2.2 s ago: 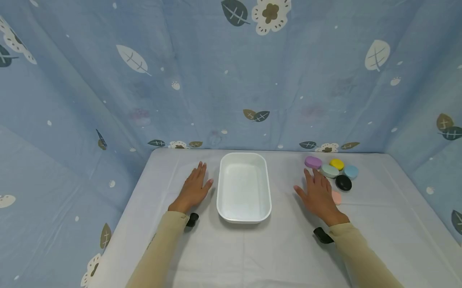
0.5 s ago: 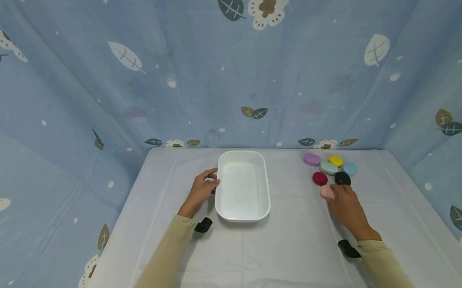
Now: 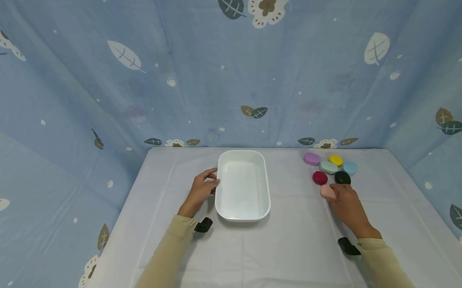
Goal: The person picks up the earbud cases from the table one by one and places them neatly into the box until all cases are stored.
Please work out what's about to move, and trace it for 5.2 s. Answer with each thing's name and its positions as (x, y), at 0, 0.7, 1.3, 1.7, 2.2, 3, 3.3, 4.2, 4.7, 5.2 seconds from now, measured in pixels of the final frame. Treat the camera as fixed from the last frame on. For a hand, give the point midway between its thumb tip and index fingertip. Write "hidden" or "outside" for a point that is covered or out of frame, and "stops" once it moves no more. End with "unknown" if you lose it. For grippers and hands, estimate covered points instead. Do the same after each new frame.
pink earbud case: (328, 191) (323, 189) (308, 179) (296, 174) (283, 169) (263, 164) (257, 164) (242, 162) (238, 163) (237, 163)
right hand: (329, 195) (326, 193) (308, 181) (297, 177) (282, 172) (262, 166) (257, 166) (241, 164) (236, 164) (235, 165)

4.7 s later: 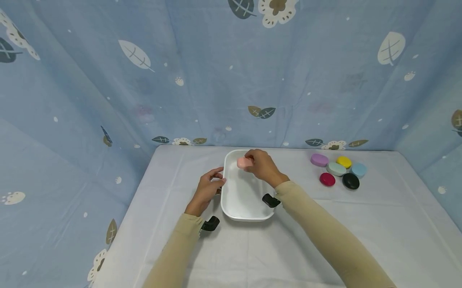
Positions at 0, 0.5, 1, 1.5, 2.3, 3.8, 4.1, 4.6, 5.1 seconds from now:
round red earbud case: (328, 179) (328, 179) (328, 179) (328, 179) (328, 179) (328, 179) (328, 178) (327, 178) (320, 174)
right hand: (243, 164) (242, 165) (242, 162) (267, 161) (313, 176) (331, 184) (328, 182) (326, 179) (318, 177)

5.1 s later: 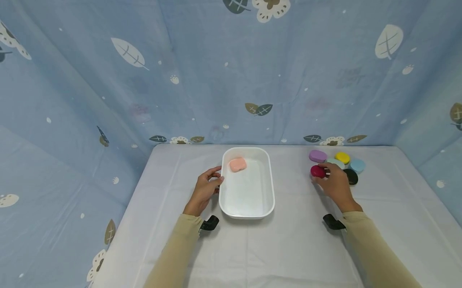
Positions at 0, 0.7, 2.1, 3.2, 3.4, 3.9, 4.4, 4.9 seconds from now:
round red earbud case: (318, 171) (298, 163) (266, 157) (246, 163) (242, 166) (238, 170) (235, 174) (234, 177)
right hand: (317, 173) (298, 165) (264, 158) (242, 166) (239, 168) (235, 172) (233, 173) (255, 168)

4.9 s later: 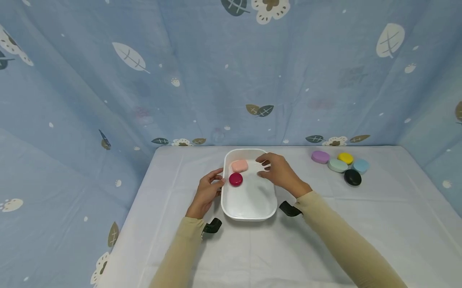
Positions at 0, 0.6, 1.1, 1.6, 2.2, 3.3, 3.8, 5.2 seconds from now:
black oval earbud case: (352, 177) (352, 177) (352, 177) (352, 177) (353, 176) (353, 177) (352, 178) (306, 166)
right hand: (256, 169) (294, 169) (322, 177) (340, 179) (359, 182) (356, 179) (354, 179) (307, 168)

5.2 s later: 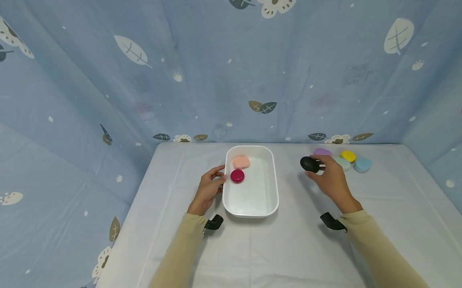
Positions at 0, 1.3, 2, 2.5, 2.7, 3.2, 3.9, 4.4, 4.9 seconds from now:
black oval earbud case: (310, 164) (272, 163) (261, 163) (257, 163) (256, 163) (253, 166) (251, 170) (256, 175) (256, 175)
right hand: (310, 166) (271, 165) (259, 165) (255, 166) (254, 166) (251, 168) (250, 169) (265, 162) (301, 164)

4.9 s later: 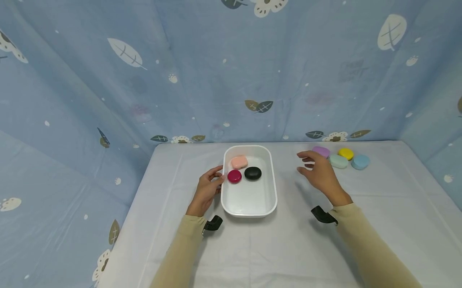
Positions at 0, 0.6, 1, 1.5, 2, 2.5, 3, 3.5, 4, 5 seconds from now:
pale green earbud case: (338, 161) (338, 161) (338, 161) (338, 161) (338, 162) (338, 161) (337, 162) (335, 163) (334, 164) (294, 163)
right hand: (299, 163) (334, 167) (345, 167) (349, 166) (348, 166) (345, 165) (340, 164) (338, 164) (337, 165) (295, 164)

